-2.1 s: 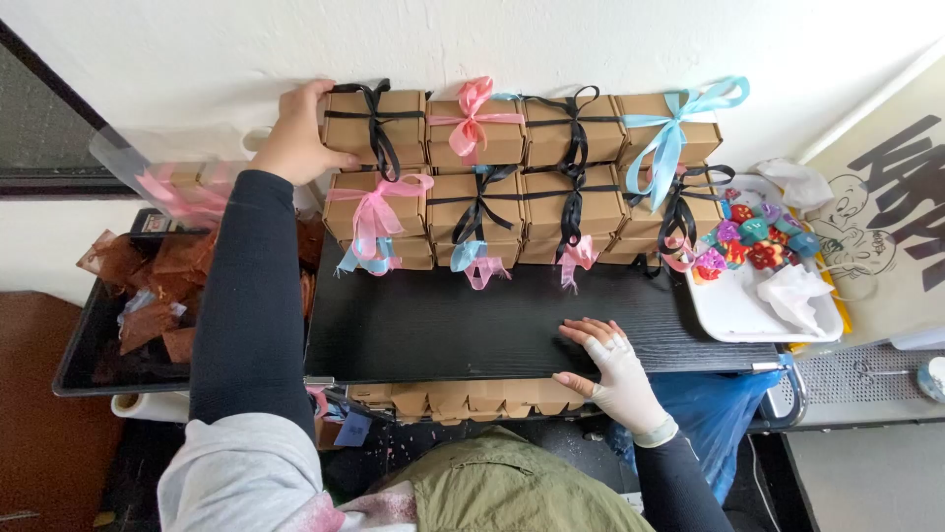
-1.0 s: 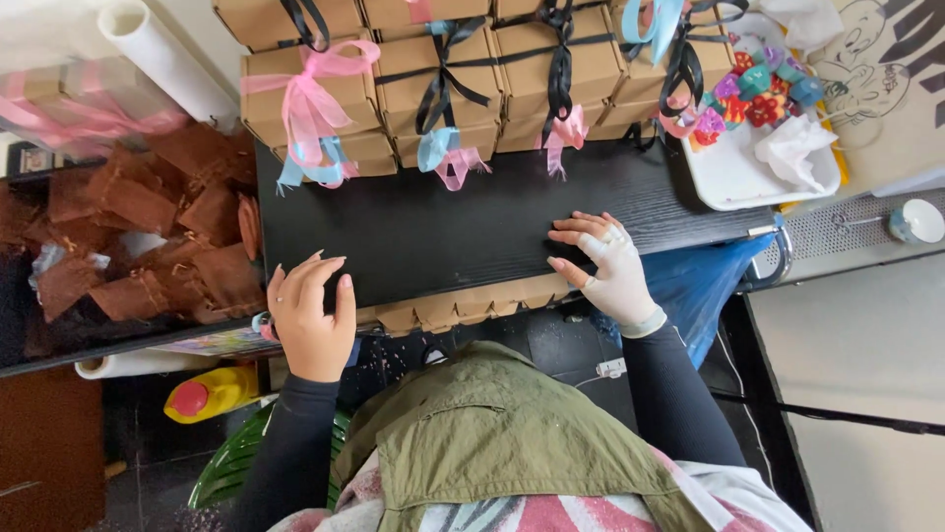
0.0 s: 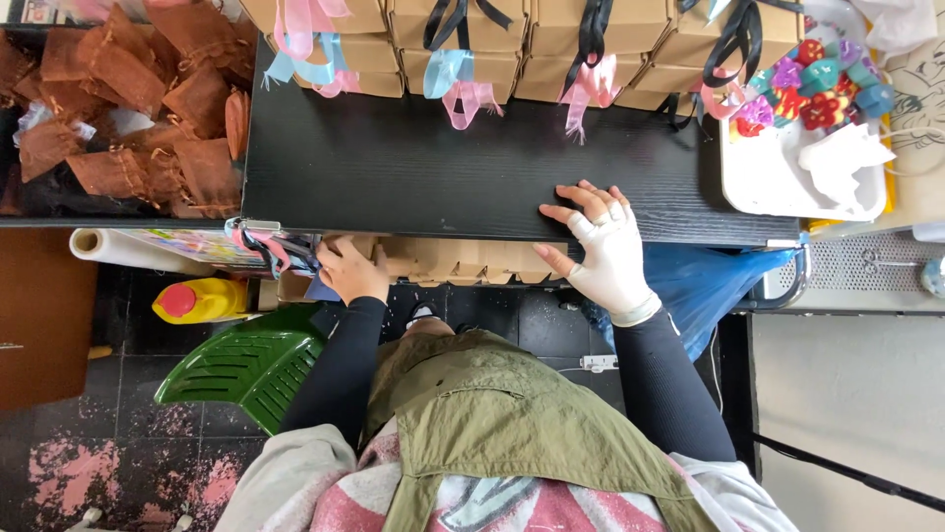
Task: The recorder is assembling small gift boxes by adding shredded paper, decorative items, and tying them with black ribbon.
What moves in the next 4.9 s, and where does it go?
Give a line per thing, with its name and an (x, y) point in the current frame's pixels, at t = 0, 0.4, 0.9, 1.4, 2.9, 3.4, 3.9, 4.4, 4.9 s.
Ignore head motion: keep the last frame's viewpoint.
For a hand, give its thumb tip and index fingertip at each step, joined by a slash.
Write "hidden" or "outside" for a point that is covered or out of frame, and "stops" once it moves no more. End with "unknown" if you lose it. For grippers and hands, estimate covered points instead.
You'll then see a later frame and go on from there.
open cardboard box: (396, 260) (426, 265) (533, 315) (592, 229) (579, 153) stops
blue plastic bag of shredded paper: (701, 290) (701, 290) (701, 290) (701, 290) (686, 297) (688, 286) (709, 296) (713, 290) (685, 279)
clump of blue and white shredded paper: hidden hidden hidden hidden hidden hidden (623, 311) (655, 297) (654, 312)
left hand: (379, 246)/(347, 237) (390, 246)/(367, 234) (484, 305)/(472, 269) (516, 259)/(549, 250) (578, 303)/(587, 277) (582, 317)/(597, 284) (608, 335)/(602, 283) (599, 327)/(591, 308) (593, 325)/(586, 306)
right hand: (536, 248)/(547, 211) (524, 292)/(539, 231) (581, 291)/(582, 287) (712, 251)/(785, 208) (616, 344)/(625, 352) (558, 292)/(561, 289) (626, 317)/(618, 287) (658, 297)/(659, 278) (664, 315)/(649, 299)

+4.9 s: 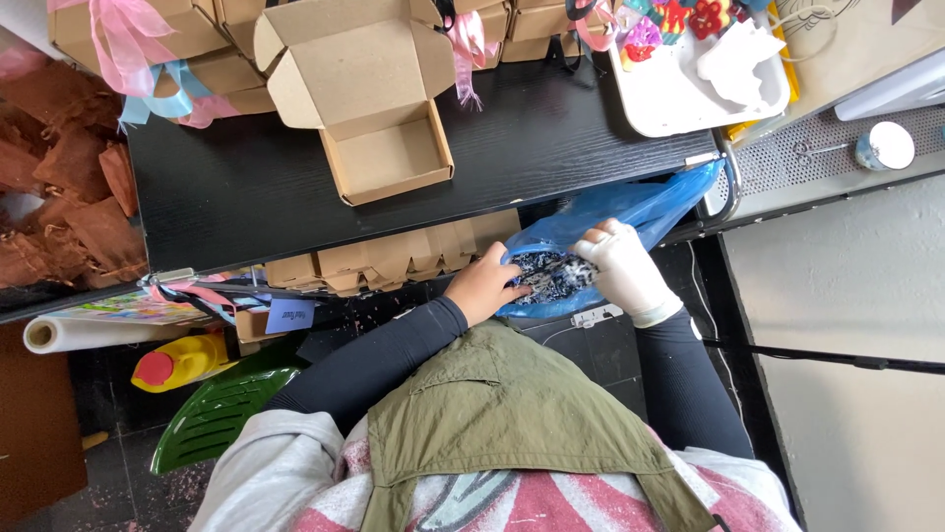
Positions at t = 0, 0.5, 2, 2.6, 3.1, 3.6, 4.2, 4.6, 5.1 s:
blue plastic bag of shredded paper: (598, 222) (590, 237) (581, 248) (585, 247) (573, 251) (570, 244) stops
clump of blue and white shredded paper: (579, 263) (608, 244) (696, 219) (713, 212) (645, 218) (478, 258) (385, 223) (381, 236) (381, 223)
left hand: (528, 292)/(519, 275) (529, 284)/(515, 274) (535, 300)/(539, 232) (520, 288)/(520, 287) (512, 292)/(529, 263) (437, 204)/(503, 230) (384, 210)/(392, 165) (332, 189)/(400, 157) (399, 210)/(432, 181)
right hand: (590, 263)/(571, 251) (624, 237)/(617, 223) (689, 234)/(681, 200) (715, 201)/(704, 207) (645, 212)/(637, 207) (484, 227)/(469, 209) (388, 319)/(368, 258) (394, 252)/(361, 194) (391, 207)/(365, 155)

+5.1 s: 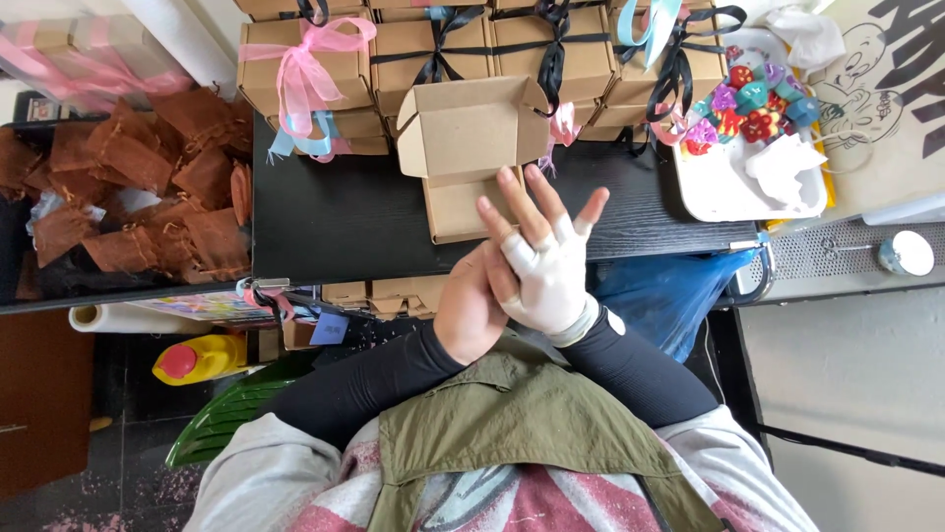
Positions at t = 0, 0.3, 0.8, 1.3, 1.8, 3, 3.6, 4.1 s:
open cardboard box: (472, 168) (472, 168) (472, 168) (472, 168) (478, 181) (485, 188) stops
clump of blue and white shredded paper: (479, 259) (479, 251) (478, 240) (484, 200) (487, 206) (484, 217) (477, 224) (498, 218)
left hand: (496, 249)/(525, 226) (431, 212)/(487, 176) (457, 210)/(487, 220) (447, 247)/(453, 211) (482, 289)/(458, 252) (479, 278)/(453, 238) (463, 282)/(445, 242) (461, 270)/(452, 254)
right hand: (492, 246)/(483, 198) (458, 343)/(446, 296) (520, 229)/(533, 164) (516, 268)/(526, 238) (497, 286)/(504, 230) (497, 279)/(510, 238) (496, 281)/(507, 239) (518, 272)/(528, 251)

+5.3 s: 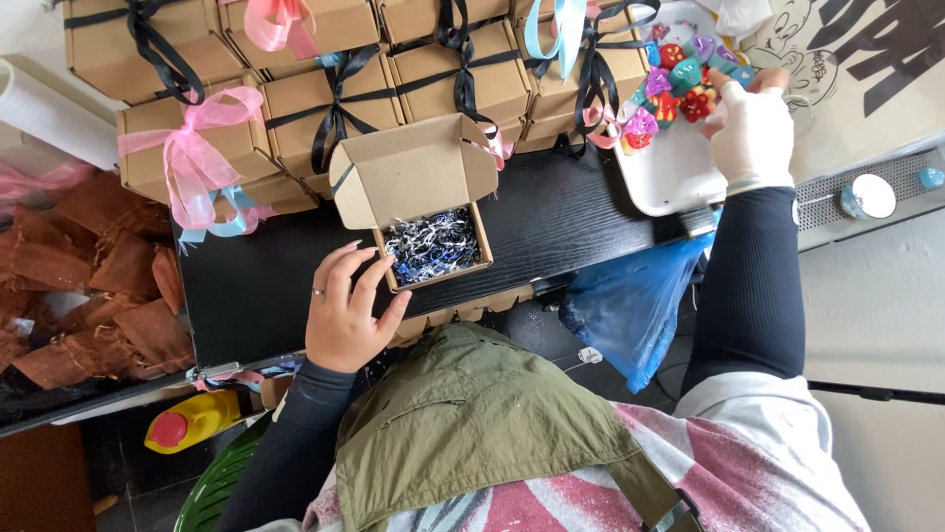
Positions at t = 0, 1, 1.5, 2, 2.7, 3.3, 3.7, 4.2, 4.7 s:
white wiping tissue: (716, 130) (678, 191) (542, 293) (499, 324) (521, 312) (507, 298) (524, 363) (507, 376) (518, 321)
red flower-shaped candle: (698, 103) (647, 178) (498, 292) (474, 302) (478, 312) (476, 306) (479, 337) (475, 361) (442, 311)
left hand: (407, 291)/(388, 258) (427, 295)/(414, 261) (509, 327)/(499, 255) (493, 336)/(475, 285) (499, 342)/(474, 289) (501, 334)/(476, 260) (491, 349)/(487, 279) (495, 369)/(502, 309) (448, 339)/(486, 276)
right hand: (715, 129)/(717, 80) (637, 198)/(648, 162) (519, 334)/(523, 266) (488, 318)/(502, 312) (496, 322)/(504, 299) (515, 301)/(506, 271) (494, 363)/(507, 338) (503, 371)/(506, 366) (544, 333)/(546, 304)

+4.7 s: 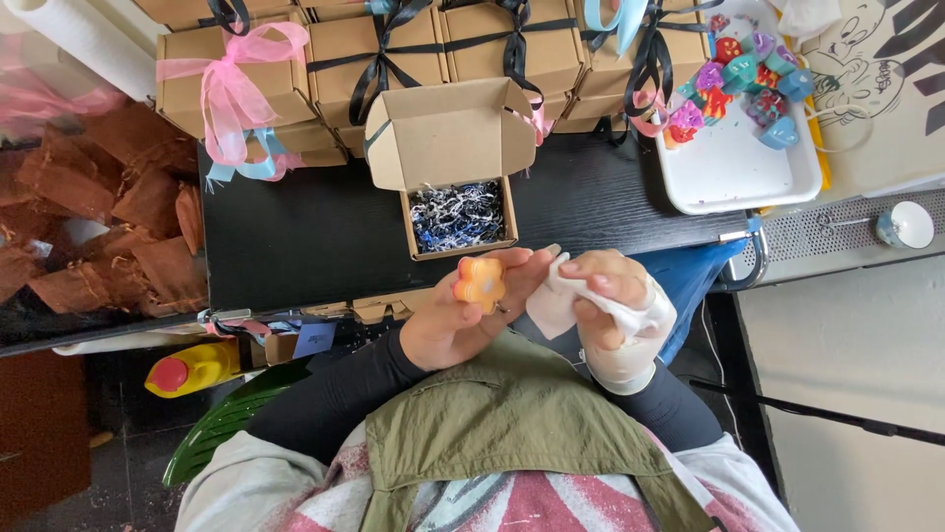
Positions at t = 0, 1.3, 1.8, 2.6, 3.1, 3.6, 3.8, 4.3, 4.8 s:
white wiping tissue: (573, 300) hidden (638, 251) (546, 306) (547, 312) (531, 279) (532, 297) (542, 297) (534, 318)
red flower-shaped candle: (478, 282) (375, 237) stops
red and yellow bird-shaped candle: (679, 134) (693, 128) (605, 221) (513, 284) (492, 275) (501, 281) (495, 283) (499, 299) (490, 280)
left hand: (478, 312)/(523, 254) (388, 255)/(362, 221) (432, 257)/(413, 213) (506, 305)/(491, 282) (479, 288)/(495, 258) (487, 290)/(503, 252) (495, 293)/(508, 250) (491, 313)/(500, 266) (486, 301)/(473, 235)
right hand: (580, 319)/(588, 290) (697, 138)/(713, 133) (587, 239)/(611, 219) (511, 330)/(538, 324) (560, 316)/(589, 278) (500, 306)/(513, 258) (498, 310)/(512, 283) (515, 330)/(529, 280) (533, 328)/(540, 316)

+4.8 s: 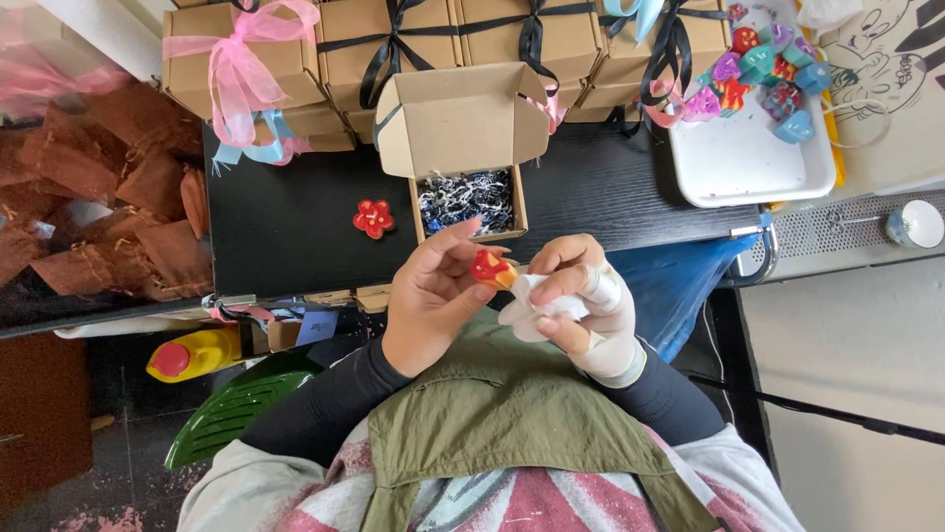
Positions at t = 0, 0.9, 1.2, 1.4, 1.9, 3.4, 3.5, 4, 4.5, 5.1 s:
white wiping tissue: (539, 307) (538, 311) (705, 192) (783, 139) (752, 161) stops
red and yellow bird-shaped candle: (493, 269) (471, 269) (406, 258) (348, 258) (337, 247) (346, 241) stops
small clear plastic bag: hidden hidden hidden hidden hidden hidden hidden outside (397, 231) (473, 287)
left hand: (489, 290)/(477, 223) (465, 291)/(418, 214) (399, 279)/(346, 220) (348, 272)/(289, 234) (338, 258)/(296, 233) (53, 295)/(10, 309) (67, 296)/(41, 314) outside (362, 231)/(331, 199) (466, 286)/(462, 224)
right hand: (536, 319)/(544, 307) (521, 301)/(535, 266) (699, 178)/(731, 179) (759, 149)/(772, 149) (654, 183)/(658, 177) (570, 194)/(574, 195) (568, 195)/(574, 196) (568, 196)/(573, 199) (529, 243)/(535, 242) (476, 305)/(484, 278)

